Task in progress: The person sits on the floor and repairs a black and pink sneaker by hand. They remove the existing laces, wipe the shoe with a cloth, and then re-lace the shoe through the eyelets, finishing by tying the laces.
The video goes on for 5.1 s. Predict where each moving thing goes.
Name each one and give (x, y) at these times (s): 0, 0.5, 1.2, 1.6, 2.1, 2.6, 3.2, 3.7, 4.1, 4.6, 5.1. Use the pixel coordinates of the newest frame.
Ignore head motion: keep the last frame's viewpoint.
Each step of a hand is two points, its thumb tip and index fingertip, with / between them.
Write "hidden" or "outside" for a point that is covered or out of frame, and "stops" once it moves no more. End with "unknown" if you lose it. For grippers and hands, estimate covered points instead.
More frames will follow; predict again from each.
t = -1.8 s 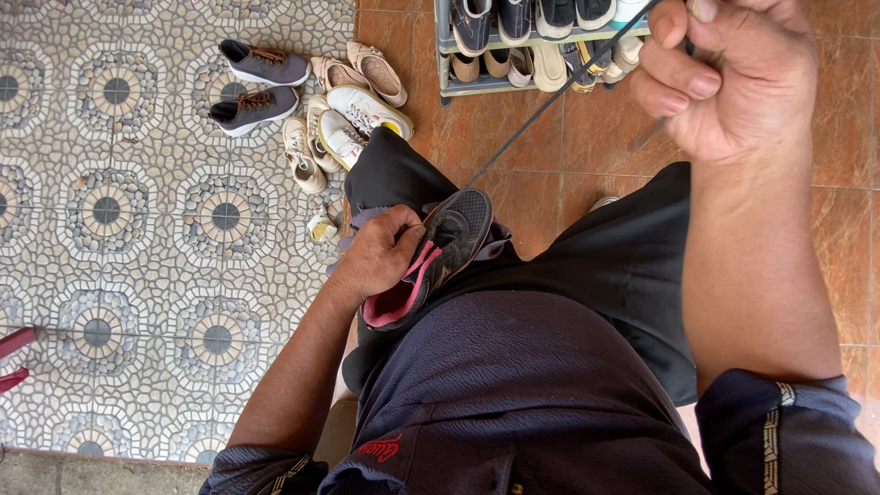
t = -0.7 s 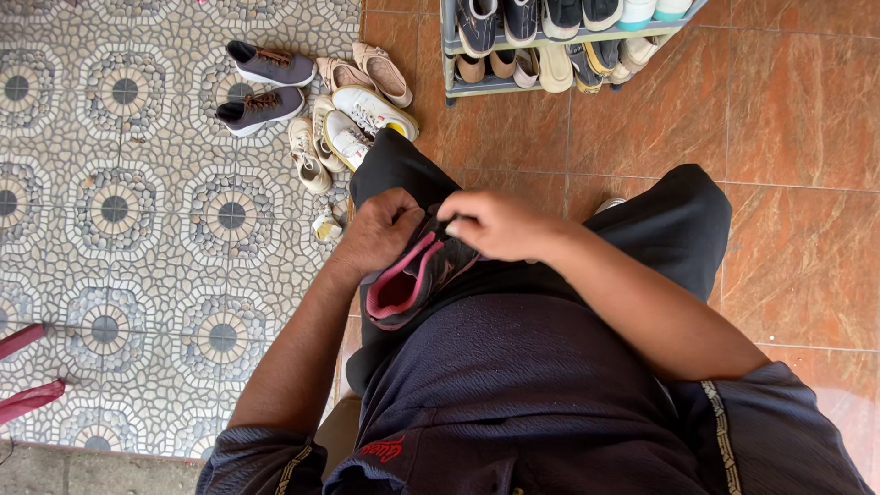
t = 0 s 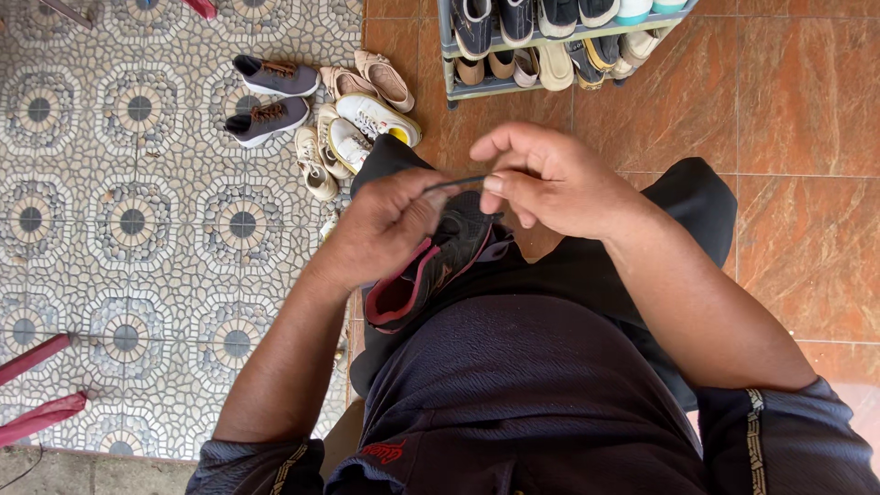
black and pink sneaker: (429, 264) (429, 264) (430, 249) (429, 247) (429, 248) (429, 249) (425, 243) stops
black shoelace: (458, 183) (448, 205) (431, 200) (427, 202) (435, 199) (431, 209) (424, 209) stops
left hand: (445, 195)/(457, 190) (412, 191)/(401, 149) (437, 260)/(422, 232) (436, 261)/(414, 235) (424, 235)/(429, 227) (436, 264)/(411, 252) (427, 251)/(430, 237) (428, 254)/(430, 243) (425, 258)/(434, 246) (426, 247)/(428, 238) (430, 246)/(432, 236)
right hand: (489, 180)/(473, 173) (482, 231)/(482, 235) (454, 225)/(452, 228) (445, 211)/(439, 220) (441, 238)/(441, 238) (448, 218)/(446, 223) (437, 224)/(442, 223) (443, 232)/(441, 232) (446, 233)/(447, 235) (443, 235)/(444, 235) (451, 222)/(447, 232)

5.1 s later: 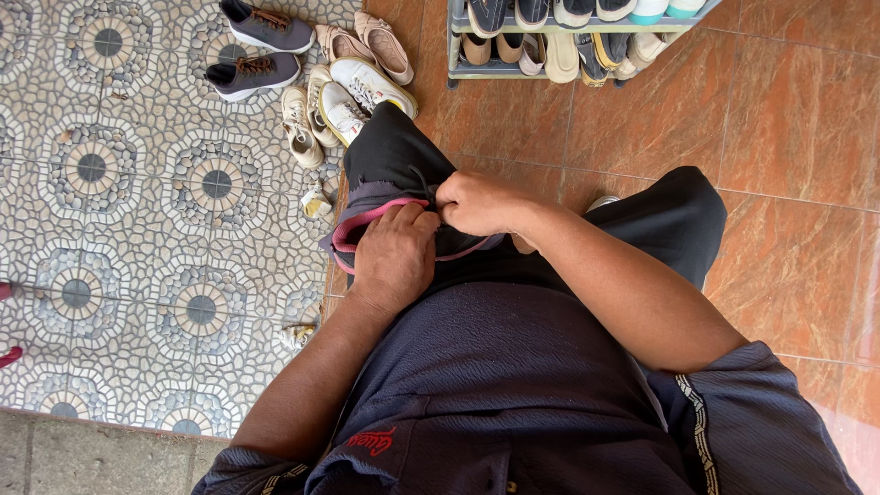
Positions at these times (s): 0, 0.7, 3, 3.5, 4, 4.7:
black and pink sneaker: (424, 230) (417, 222) (417, 221) (417, 211) (419, 213) (411, 226)
black shoelace: (425, 193) (436, 183) (571, 218) (566, 183) (495, 199) (397, 190)
left hand: (429, 235)/(432, 224) (423, 232)/(422, 213) (371, 210)/(372, 216) (373, 203)/(372, 208) (361, 183)/(341, 167) (381, 201)/(379, 185)
right hand: (452, 212)/(446, 222) (451, 236)/(446, 223) unknown

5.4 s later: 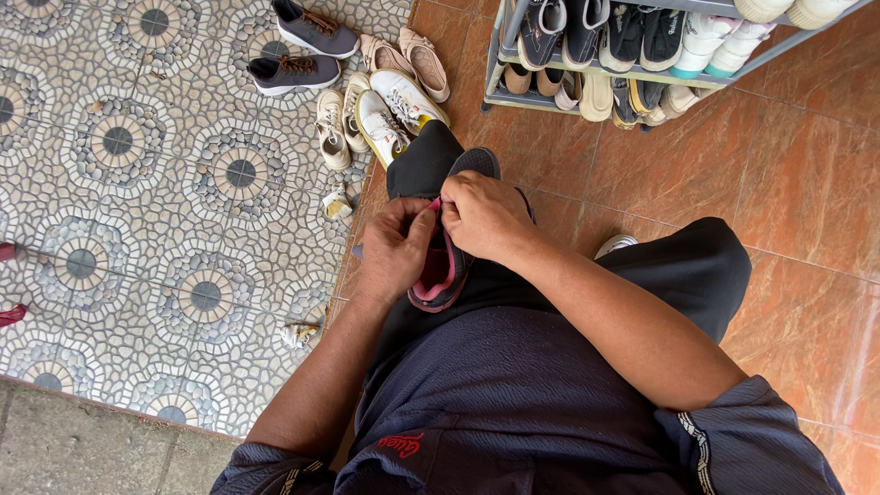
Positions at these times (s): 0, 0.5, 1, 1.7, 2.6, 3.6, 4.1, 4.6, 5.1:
black shoelace: (437, 201) (456, 197) (433, 199) (418, 212) (362, 172) (483, 207) (478, 213) (495, 202) (491, 208)
left hand: (428, 215)/(432, 214) (428, 196)/(432, 209) (379, 197)/(386, 206) (291, 291)/(289, 294) (221, 101)/(238, 97) (476, 195)/(479, 193) (464, 222)/(466, 222) (485, 178)/(493, 176) (471, 212)/(478, 210)
right hand: (450, 209)/(454, 209) (476, 174)/(475, 173) (480, 175)/(482, 172) (488, 169)/(483, 163) (472, 179)/(473, 175) (451, 248)/(475, 231) (491, 234)/(479, 233) stops

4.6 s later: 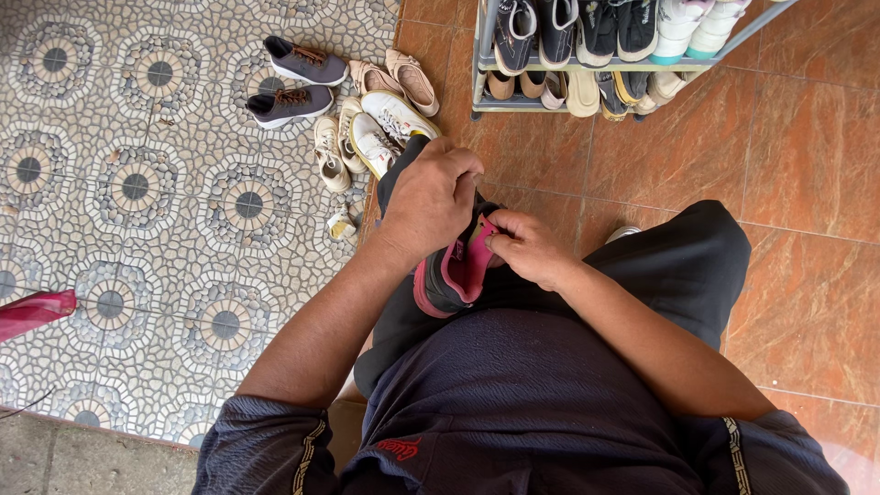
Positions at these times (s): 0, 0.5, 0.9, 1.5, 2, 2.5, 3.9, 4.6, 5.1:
black and pink sneaker: (454, 250) (454, 243) (452, 241) (455, 237) (457, 239) (453, 238) (460, 237) (470, 238) (468, 238)
black shoelace: (480, 203) (481, 209) (476, 209) (471, 206) (475, 211) (467, 204) (479, 220) (406, 223) (406, 227)
left hand: (468, 181)/(475, 179) (462, 216)/(469, 213) (459, 210)/(466, 201) (467, 211)/(462, 209) (466, 219)/(466, 215) (467, 206)/(458, 205) (469, 212)/(468, 215) (480, 215)/(478, 212) (485, 223)/(479, 215)
right hand: (488, 240)/(479, 241) (489, 241)/(480, 238) (492, 237)/(480, 236) (493, 237)/(483, 235) (495, 240)/(482, 238) (476, 214)/(476, 210) (493, 233)/(483, 232) (511, 234)/(498, 230) (509, 234)/(499, 232)

